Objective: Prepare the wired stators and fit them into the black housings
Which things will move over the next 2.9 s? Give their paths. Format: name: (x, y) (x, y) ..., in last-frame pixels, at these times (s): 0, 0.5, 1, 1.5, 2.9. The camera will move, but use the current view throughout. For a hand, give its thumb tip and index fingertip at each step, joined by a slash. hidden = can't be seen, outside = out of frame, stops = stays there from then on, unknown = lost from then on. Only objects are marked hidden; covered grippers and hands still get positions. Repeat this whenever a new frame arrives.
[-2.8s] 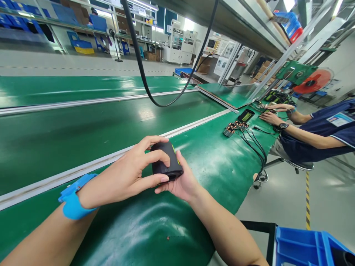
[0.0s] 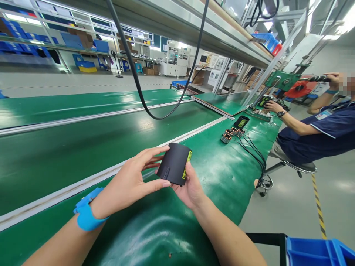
black cylindrical housing with yellow-green label: (175, 164) (177, 177) (163, 179) (167, 176) (177, 177)
left hand: (171, 182)/(171, 149) (166, 200)/(172, 158) (162, 204)/(171, 156) (160, 197)/(165, 151) (169, 196)/(171, 149)
right hand: (187, 160)/(167, 160) (178, 200)/(174, 157) (157, 196)/(171, 163) (160, 197)/(175, 158) (191, 171)/(170, 164)

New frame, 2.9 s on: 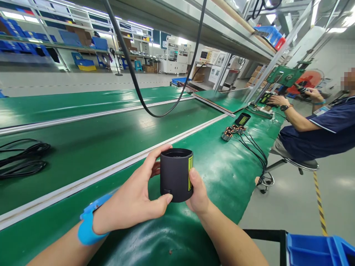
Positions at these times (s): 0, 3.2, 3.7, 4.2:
black cylindrical housing with yellow-green label: (176, 174) (271, 100) stops
right hand: (190, 168)/(169, 162) (244, 128)/(248, 126) (242, 134)/(245, 131) (250, 138)/(252, 137)

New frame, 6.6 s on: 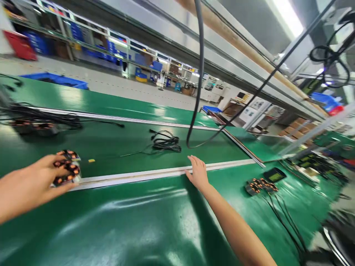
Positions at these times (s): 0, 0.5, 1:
pair of copper-wound stators with black cables: hidden (8, 265) outside
right hand: (188, 171)/(188, 158) (176, 164)/(176, 159) (237, 212)/(239, 206)

